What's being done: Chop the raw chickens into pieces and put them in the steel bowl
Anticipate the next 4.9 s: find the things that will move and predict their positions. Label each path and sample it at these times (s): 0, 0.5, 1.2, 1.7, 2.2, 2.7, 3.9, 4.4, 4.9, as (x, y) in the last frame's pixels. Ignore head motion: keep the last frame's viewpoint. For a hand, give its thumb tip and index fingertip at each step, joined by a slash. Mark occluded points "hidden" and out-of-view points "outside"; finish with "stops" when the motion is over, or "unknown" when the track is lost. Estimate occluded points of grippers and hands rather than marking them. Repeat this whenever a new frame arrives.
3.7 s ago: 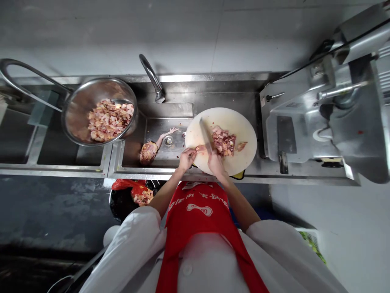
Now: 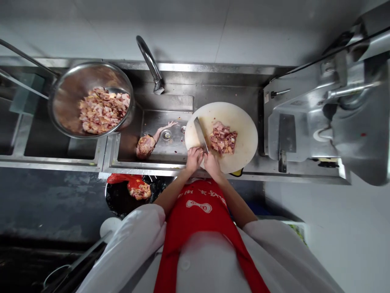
steel cleaver: (201, 135) (249, 135) (246, 159) (222, 149) (197, 129) (242, 153) (223, 153) (223, 168) (242, 139)
small raw chicken piece: (200, 152) (215, 140) hidden hidden hidden hidden hidden hidden hidden
small raw chicken piece: hidden hidden (241, 120) (202, 143) (196, 145) hidden hidden hidden hidden
left hand: (202, 154)/(203, 151) (219, 144)/(221, 143) (246, 125)/(243, 124) (201, 141)/(198, 141) (192, 145)/(193, 145) (218, 148)/(219, 147) (194, 160)/(194, 161) (202, 156)/(201, 155) (230, 132)/(230, 128)
right hand: (205, 155)/(206, 156) (244, 159)/(243, 158) (246, 182)/(242, 182) (228, 164)/(226, 165) (203, 145)/(204, 145) (242, 174)/(242, 172) (238, 177)/(236, 178) (239, 183)/(237, 185) (247, 162)/(243, 158)

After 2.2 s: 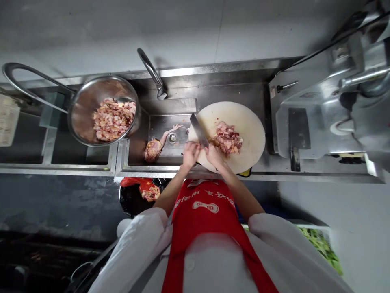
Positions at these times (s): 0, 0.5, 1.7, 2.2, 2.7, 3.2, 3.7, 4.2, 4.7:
steel cleaver: (199, 131) (247, 153) (226, 153) (228, 169) (246, 138) (237, 149) (231, 134) (82, 109) (139, 114)
pile of chopped chicken: (228, 139) (228, 139) (228, 139) (228, 139) (231, 142) (227, 145) (227, 135) (78, 114) hidden
left hand: (196, 147)/(196, 147) (221, 149)/(223, 148) (197, 162)/(198, 163) (206, 158)/(205, 157) (233, 132)/(233, 128) (237, 156)/(232, 142) (233, 143)/(230, 132) (85, 111)/(83, 108) (98, 122)/(101, 121)
right hand: (206, 147)/(207, 146) (248, 174)/(248, 172) (243, 177)/(242, 178) (245, 184)/(244, 186) (252, 161)/(248, 158) (241, 166)/(237, 167) (225, 160)/(224, 161) (103, 130)/(110, 132) (147, 132)/(153, 136)

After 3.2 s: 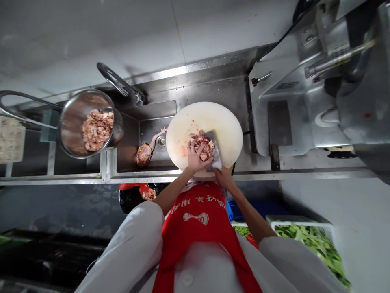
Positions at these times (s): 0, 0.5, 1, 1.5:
steel cleaver: (213, 151) (198, 138) (55, 129) (107, 128)
pile of chopped chicken: (203, 147) (194, 140) (58, 132) hidden
left hand: (212, 159)/(206, 144) (195, 149)/(191, 138) (63, 128)/(63, 126) (82, 136)/(85, 134)
right hand: (216, 168)/(215, 170) (193, 166)/(195, 165) (76, 146)/(84, 146) (115, 144)/(123, 147)

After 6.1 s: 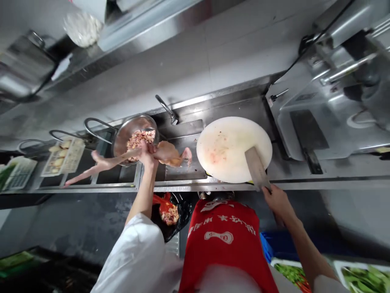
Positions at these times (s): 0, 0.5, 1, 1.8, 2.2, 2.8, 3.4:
steel cleaver: (257, 168) (276, 172) (277, 171) (241, 152) (240, 141) (230, 158) (233, 137)
raw half chicken: (166, 153) (233, 149) (232, 150) (230, 151) (230, 149) (230, 150) hidden
left hand: (143, 140)/(148, 150) (192, 152)/(200, 155) unknown
right hand: (264, 187)/(265, 191) (281, 192)/(280, 196) (284, 192)/(283, 195) (242, 169)/(240, 169) (237, 163)/(234, 163) (228, 164)/(226, 163) (232, 151)/(232, 148)

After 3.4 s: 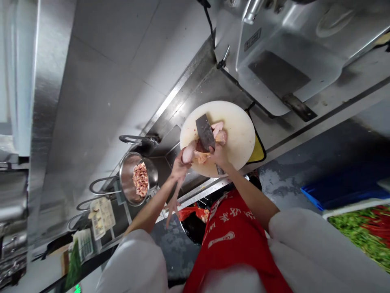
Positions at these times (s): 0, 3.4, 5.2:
steel cleaver: (205, 133) (200, 149) (181, 145)
raw half chicken: hidden (201, 155) (200, 163)
right hand: (211, 149)/(212, 144) (215, 163)/(217, 157) (196, 165)/(202, 157)

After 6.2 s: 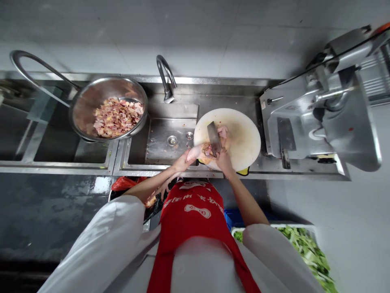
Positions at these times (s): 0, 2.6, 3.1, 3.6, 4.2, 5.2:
steel cleaver: (214, 138) (247, 172) (251, 160) (260, 151) (263, 152) (222, 142)
raw half chicken: (211, 147) (216, 142) (220, 141) (229, 134) (236, 134) (231, 138)
right hand: (216, 153)/(220, 148) (240, 185)/(242, 186) (251, 176)/(248, 176) (264, 169)/(260, 165) (267, 167)/(264, 169) (236, 159)/(232, 157)

